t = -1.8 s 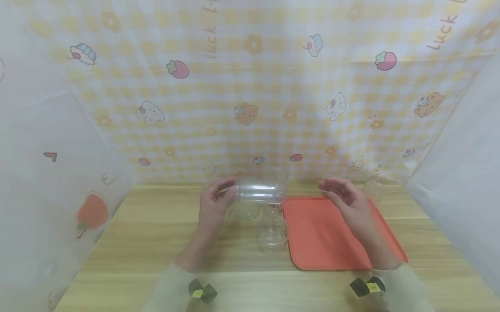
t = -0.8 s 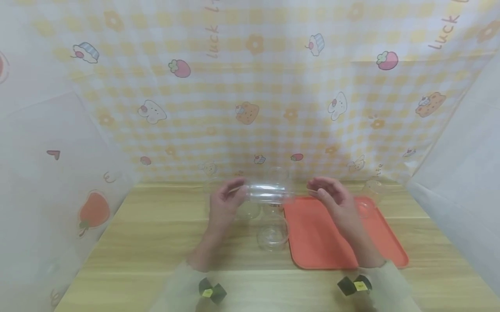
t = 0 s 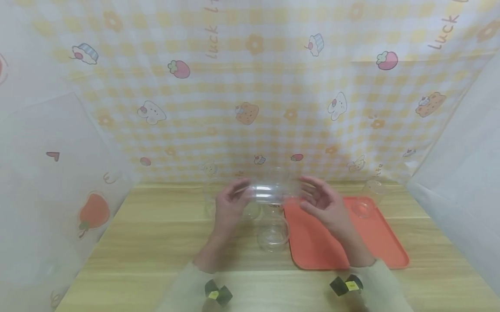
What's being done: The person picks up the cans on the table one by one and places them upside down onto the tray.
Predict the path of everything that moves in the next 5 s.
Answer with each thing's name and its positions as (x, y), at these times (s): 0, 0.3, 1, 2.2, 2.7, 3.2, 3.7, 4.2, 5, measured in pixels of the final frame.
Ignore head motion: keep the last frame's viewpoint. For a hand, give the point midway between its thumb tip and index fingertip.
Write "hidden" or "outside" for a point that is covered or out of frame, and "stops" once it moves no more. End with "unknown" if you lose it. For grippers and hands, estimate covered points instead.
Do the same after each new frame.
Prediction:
tall clear plastic can: (273, 192) (274, 191) (277, 192) (296, 190) (299, 189) (302, 190) (304, 191) (311, 192) (318, 193)
left hand: (250, 186) (252, 186) (254, 187) (269, 212) (279, 223) (283, 226) stops
right hand: (300, 192) (297, 195) (299, 194) (315, 192) (319, 191) (321, 192) (322, 193) (328, 194) (335, 195)

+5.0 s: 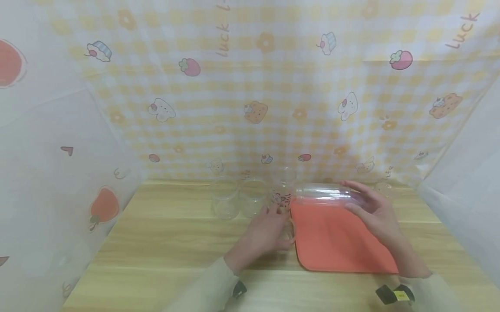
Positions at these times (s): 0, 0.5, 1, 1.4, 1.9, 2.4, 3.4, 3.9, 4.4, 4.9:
tall clear plastic can: (327, 194) (330, 194) (333, 194) (336, 194) (340, 194) (343, 194) (350, 195) (356, 196) (364, 197) (368, 199)
right hand: (344, 196) (348, 198) (351, 198) (356, 198) (359, 197) (361, 198) (371, 198) (378, 199) (386, 201) (394, 201)

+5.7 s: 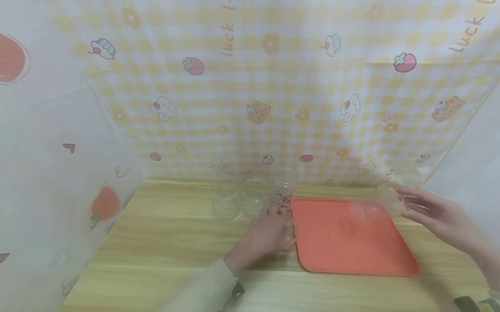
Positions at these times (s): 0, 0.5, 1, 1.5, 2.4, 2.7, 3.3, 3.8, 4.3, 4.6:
tall clear plastic can: (380, 205) (383, 210) (390, 215) (394, 219) stops
right hand: (402, 204) (399, 207) (398, 209) (399, 216) (396, 219) (396, 217) (398, 212) (401, 212) (397, 213) (395, 213)

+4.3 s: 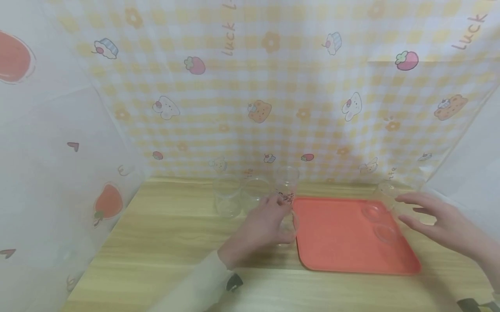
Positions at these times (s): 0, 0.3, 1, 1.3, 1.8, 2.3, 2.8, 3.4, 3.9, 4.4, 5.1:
short wide clear plastic can: (283, 224) (283, 222) (285, 222) (288, 222) (295, 220) (301, 218) (305, 217) (309, 215) (311, 215) (312, 214) (317, 216)
left hand: (292, 226) (291, 222) (293, 223) (295, 220) (296, 214) (298, 212) (301, 212) (301, 210) (301, 209) (300, 208) (304, 211)
right hand: (399, 212) (396, 212) (391, 217) (386, 217) (377, 215) (370, 214) (364, 215) (353, 214) (344, 211) (337, 209) (331, 216)

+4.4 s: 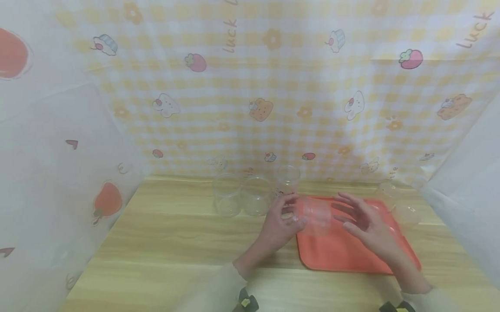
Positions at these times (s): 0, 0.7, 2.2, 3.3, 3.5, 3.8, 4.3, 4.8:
short wide clear plastic can: (313, 214) (318, 216) (323, 218) (334, 220) (336, 220) (340, 219) (344, 219) (345, 218)
left hand: (301, 208) (305, 210) (305, 220) (260, 210) (247, 199) (237, 186) (234, 181) (235, 182)
right hand: (339, 209) (332, 216) (331, 219) (340, 218) (342, 218) (346, 218) stops

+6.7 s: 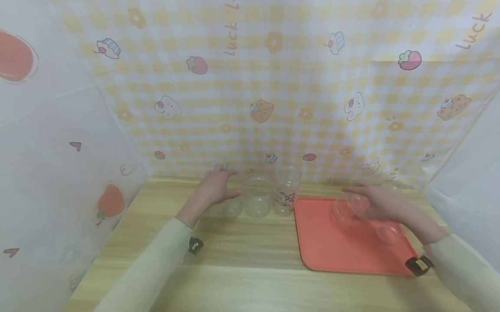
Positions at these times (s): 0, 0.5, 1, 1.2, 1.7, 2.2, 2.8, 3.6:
right hand: (345, 204) (341, 202) (342, 203) (341, 205) (340, 203) (339, 201) (336, 194) (341, 198)

